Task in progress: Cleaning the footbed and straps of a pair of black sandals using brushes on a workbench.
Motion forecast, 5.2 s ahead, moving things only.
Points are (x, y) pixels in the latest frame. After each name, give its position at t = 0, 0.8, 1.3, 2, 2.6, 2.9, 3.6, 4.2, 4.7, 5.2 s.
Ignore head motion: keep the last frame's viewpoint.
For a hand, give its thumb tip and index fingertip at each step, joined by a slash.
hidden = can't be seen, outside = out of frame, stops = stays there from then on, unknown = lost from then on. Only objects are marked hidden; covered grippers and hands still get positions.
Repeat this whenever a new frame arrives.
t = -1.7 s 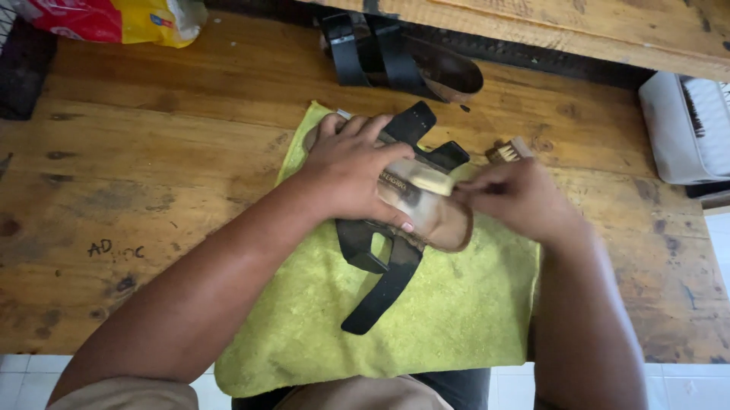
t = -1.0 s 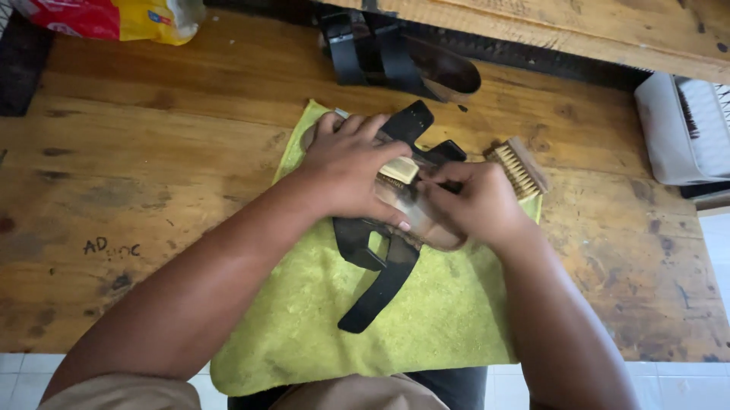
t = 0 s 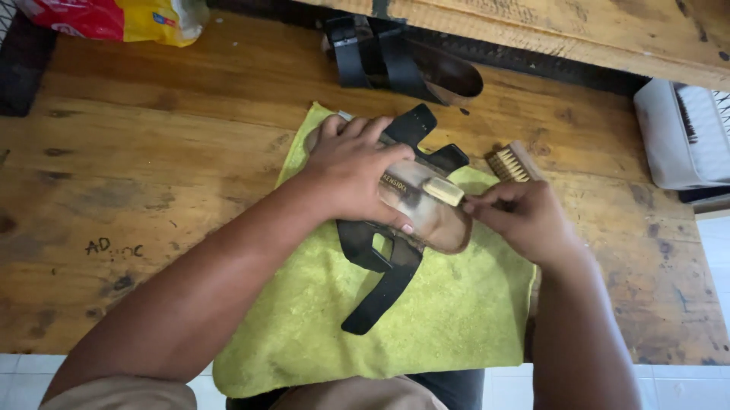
small cream-headed brush with black handle: (463, 200) (464, 205) (450, 192) (466, 193) (428, 182) (438, 185) (460, 195) (501, 159) (490, 159) (488, 156)
left hand: (409, 233)/(409, 160) (409, 231)/(406, 162) (411, 234)/(407, 162) (409, 232)/(409, 160) (407, 232)/(407, 159) (410, 234)/(409, 161) (409, 236)/(406, 161) (405, 233)/(406, 159) (405, 229)/(406, 158) (412, 225)/(417, 196)
right hand: (467, 208)/(467, 204) (468, 215)/(470, 213) (450, 203)/(450, 194) (469, 203)/(472, 198) (431, 198)/(432, 187) (437, 197)/(438, 187) (460, 203)/(461, 195) (493, 177)/(516, 148) (498, 167)/(497, 162) (496, 166)/(497, 161)

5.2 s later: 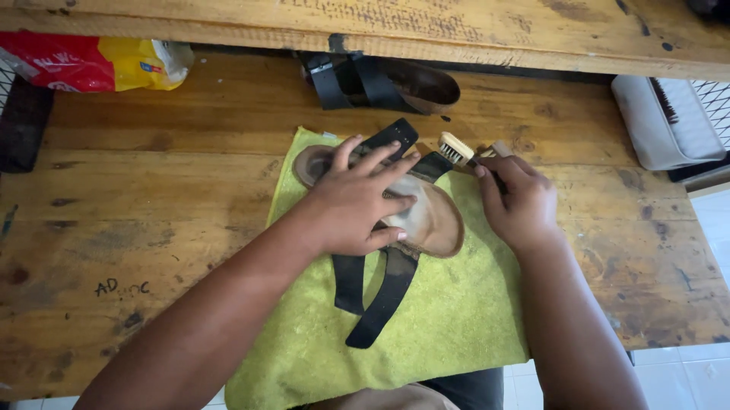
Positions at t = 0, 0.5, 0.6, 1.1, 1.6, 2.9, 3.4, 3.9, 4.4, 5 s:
small cream-headed brush with black handle: (471, 161) (470, 160) (470, 159) (475, 160) (486, 152) (428, 193) (422, 190) (446, 201) (447, 201) (429, 190)
left hand: (403, 236)/(406, 208) (405, 241)/(404, 207) (401, 234)/(405, 216) (388, 197)/(378, 174) (397, 224)/(377, 163) (411, 227)/(367, 182) stops
right hand: (479, 170)/(480, 165) (478, 172)/(476, 164) (479, 170)/(476, 164) (483, 172)/(484, 166) (495, 165)/(490, 153) (439, 217)/(433, 197) (433, 213)/(428, 198) (457, 217)/(450, 202) (460, 215)/(451, 199) (438, 204)/(431, 192)

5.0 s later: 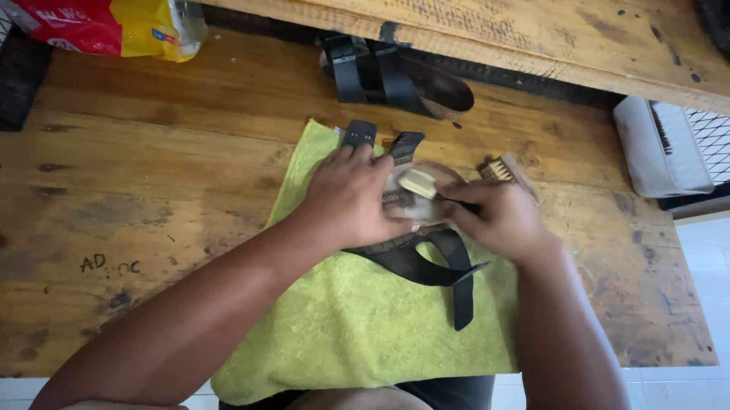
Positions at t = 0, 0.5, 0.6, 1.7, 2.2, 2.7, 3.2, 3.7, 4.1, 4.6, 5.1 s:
small cream-headed brush with black handle: (437, 194) (459, 203) (443, 196) (454, 202) (434, 189) (456, 199) (458, 197) (433, 190) (432, 188) (445, 193) (460, 201)
right hand: (445, 209)/(439, 196) (474, 218)/(465, 200) (445, 209)/(443, 194) (460, 212)/(451, 194) (437, 203)/(432, 186) (463, 212)/(452, 194) (470, 208)/(458, 190) (441, 206)/(434, 188) (437, 202)/(429, 186) (450, 200)/(441, 183) (475, 210)/(463, 197)

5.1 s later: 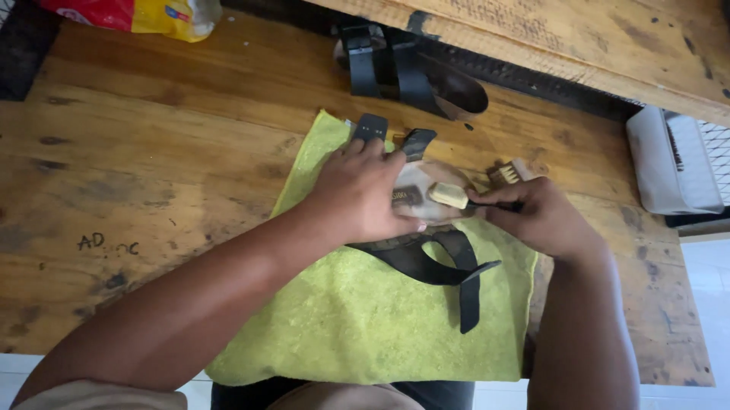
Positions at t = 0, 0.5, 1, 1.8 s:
small cream-headed brush with black handle: (468, 203) (443, 190) (446, 190) (459, 194)
left hand: (422, 229)/(391, 175) (425, 229)/(393, 174) (424, 228)/(391, 174) (422, 231)/(402, 163)
right hand: (482, 213)/(471, 199) (449, 203)/(442, 186) (447, 208)/(440, 189) (466, 205)/(457, 193)

